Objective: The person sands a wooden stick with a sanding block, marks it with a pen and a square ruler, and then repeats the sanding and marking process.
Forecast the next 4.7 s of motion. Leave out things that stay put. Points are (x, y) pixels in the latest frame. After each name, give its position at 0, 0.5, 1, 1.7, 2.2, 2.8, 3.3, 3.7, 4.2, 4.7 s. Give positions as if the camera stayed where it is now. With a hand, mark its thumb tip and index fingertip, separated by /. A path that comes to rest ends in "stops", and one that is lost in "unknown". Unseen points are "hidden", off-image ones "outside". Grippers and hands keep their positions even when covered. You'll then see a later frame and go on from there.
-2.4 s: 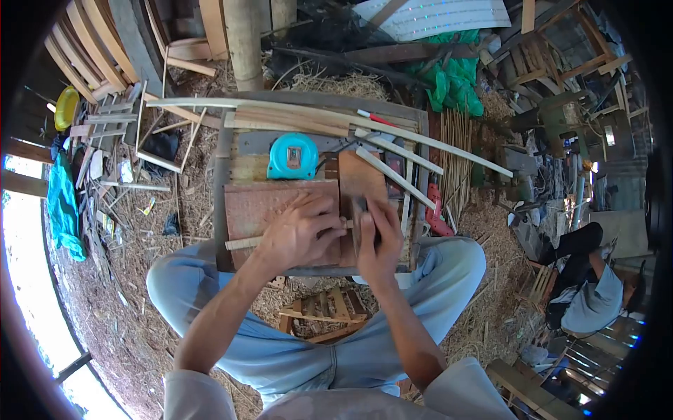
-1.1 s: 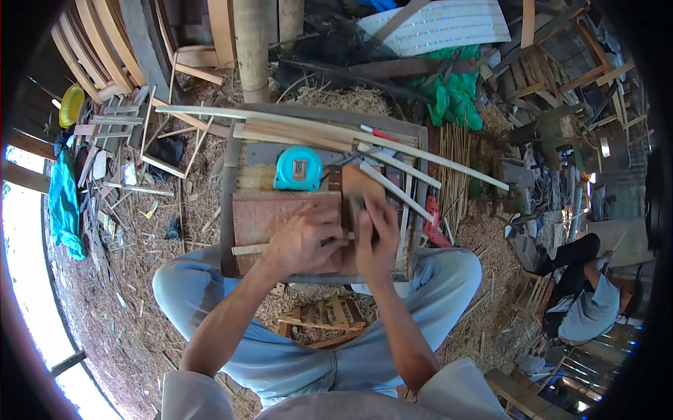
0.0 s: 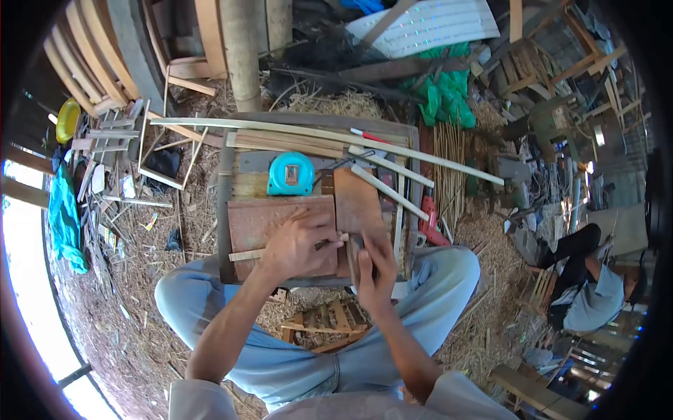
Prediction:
short pale wooden stick: (289, 247) (287, 248) (287, 249) (288, 248) (289, 249) (290, 248) (287, 250) (288, 243) (298, 247) (319, 308)
brown sanding block: (359, 259) (353, 218) (353, 223) (358, 246) (356, 226) (359, 258) (350, 215) (355, 244) (412, 264) (443, 301)
left hand: (335, 244)/(331, 240) (334, 244)/(330, 239) (331, 244)/(330, 239) (333, 242)/(329, 238) (336, 245)/(331, 241) (334, 241)/(329, 237) (336, 244)/(330, 239) (330, 226)/(325, 220) (334, 246)/(341, 234) (370, 309)/(390, 290)
right hand: (362, 245)/(362, 227) (355, 208)/(357, 189) (355, 211)/(357, 192) (358, 240)/(359, 222) (358, 215)/(361, 199) (360, 243)/(362, 226) (356, 208)/(357, 193) (361, 230)/(359, 213) (448, 238)/(401, 210) (484, 276)/(438, 225)

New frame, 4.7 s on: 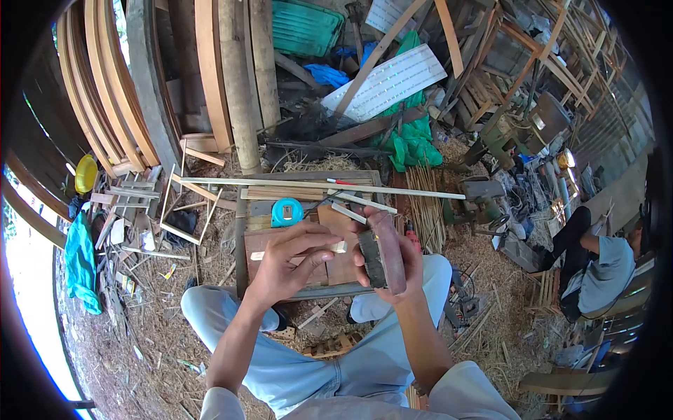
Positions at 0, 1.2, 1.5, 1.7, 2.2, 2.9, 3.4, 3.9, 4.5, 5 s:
short pale wooden stick: (299, 251) (281, 257) stops
brown sanding block: (383, 253) (324, 237) (324, 238) (326, 238) (329, 244) (326, 234) (331, 241) (326, 224) (325, 224) (327, 245)
left hand: (330, 254)/(336, 235) (314, 258)/(315, 250) stops
right hand: (404, 229)/(365, 205) (332, 237)/(339, 223) (333, 237)/(338, 224) (331, 233)/(337, 224) (332, 238)/(337, 226) (332, 237)/(338, 226) (333, 241)/(339, 229) (329, 223)/(333, 212) (332, 226)/(338, 217) (331, 234)/(336, 223)

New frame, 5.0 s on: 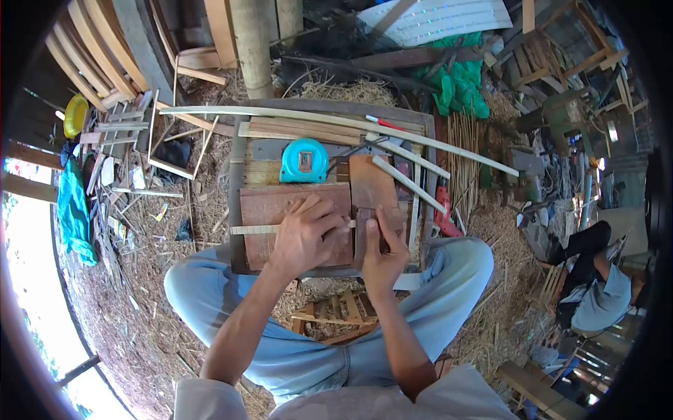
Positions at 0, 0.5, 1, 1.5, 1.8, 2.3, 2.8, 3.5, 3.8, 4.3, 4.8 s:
short pale wooden stick: (292, 228) (293, 227) (293, 226) (292, 228) (292, 229) (293, 221) (331, 267) (394, 359) (385, 344) (339, 222) (302, 221)
brown sanding block: (368, 237) (369, 201) (373, 224) (375, 214) (374, 208) (373, 266) (428, 338) (428, 338) (428, 338) (428, 338) (402, 271)
left hand: (340, 227)/(338, 223) (339, 232)/(339, 229) (338, 226)/(339, 224) (339, 229)/(335, 225) (339, 232)/(337, 227) (343, 224)/(342, 217) (377, 276)/(387, 258) (424, 349)/(436, 332) (431, 316)/(449, 295) (276, 159)/(275, 135) (232, 218)/(219, 213)
right hand: (367, 204)/(376, 187) (366, 185)/(374, 168) (369, 204)/(377, 188) (368, 196)/(375, 181) (367, 191)/(376, 177) (371, 240)/(382, 225) (420, 238)/(435, 216) (438, 370)/(489, 389) (454, 337)/(488, 337) (379, 263)/(366, 248) (377, 225)/(405, 199)

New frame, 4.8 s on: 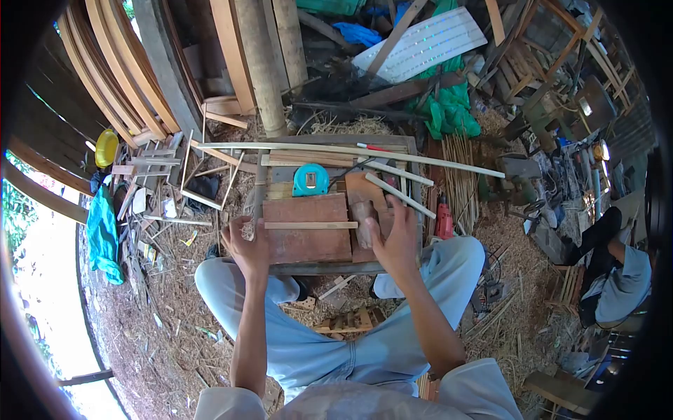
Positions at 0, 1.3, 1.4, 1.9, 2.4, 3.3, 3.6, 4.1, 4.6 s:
brown sanding block: (365, 224) (340, 206) (339, 204) (351, 216) (355, 219) (335, 195) (346, 192) (344, 189) (348, 210)
left hand: (256, 222)/(246, 218) (339, 227)/(336, 220) (341, 230)/(339, 224) (340, 227)/(340, 219) (340, 227)/(338, 221) (340, 231)/(338, 224) (340, 229)/(338, 223) stops
right hand: (366, 220)/(386, 198) (362, 214)/(362, 205) (362, 210)/(362, 202) (376, 212)/(381, 201) (380, 226)/(381, 195) (356, 202)/(356, 190) (357, 211)/(355, 196) (361, 203)/(359, 192) (361, 225)/(357, 214)

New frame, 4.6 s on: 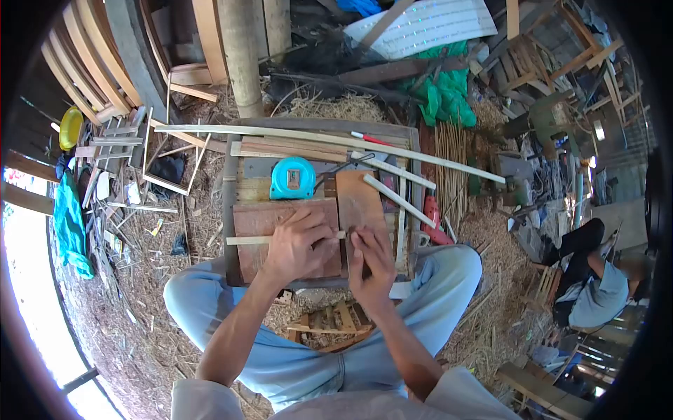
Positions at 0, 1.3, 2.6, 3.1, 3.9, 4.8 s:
short pale wooden stick: (286, 238) (291, 249) (294, 245) (296, 247) (287, 245) (310, 278)
brown sanding block: (359, 258) (370, 240) (371, 234) (369, 238) (375, 250) (390, 220)
left hand: (327, 239)/(324, 236) (332, 264)/(370, 247) (328, 246)/(359, 229) (341, 250)/(352, 233) (341, 247)/(342, 238) (359, 287)/(366, 274)
right hand: (356, 242)/(352, 229) (389, 220)/(377, 193) (385, 234)/(374, 220) (378, 234)/(364, 223) (372, 235)/(374, 214) (412, 197)/(379, 182)

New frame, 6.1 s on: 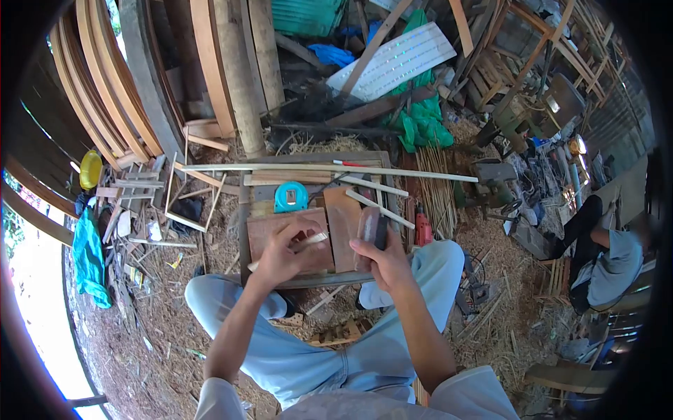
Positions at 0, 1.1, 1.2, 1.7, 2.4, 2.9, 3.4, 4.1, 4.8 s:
short pale wooden stick: (288, 252) (286, 250) (286, 249) (286, 249) (285, 251) (286, 250) (287, 249) (286, 249) (285, 237)
brown sanding block: (371, 238) (345, 248) (344, 247) (343, 242) (340, 236) (340, 229) (340, 232) (341, 245) (347, 236)
left hand: (322, 247)/(317, 227) (323, 246)/(321, 240) (323, 246)/(321, 240) (324, 245)/(322, 241) (319, 248)/(320, 241) (320, 248)/(321, 243) (321, 248)/(320, 242) (321, 246)/(320, 241) (317, 232)/(318, 220)
right hand: (352, 240)/(364, 214) (339, 243)/(354, 220) (338, 242)/(355, 219) (338, 238)/(351, 220) (344, 217)/(348, 210) (346, 211)/(347, 206) (346, 220)/(351, 213) (347, 233)/(350, 224) (344, 225)/(346, 209)

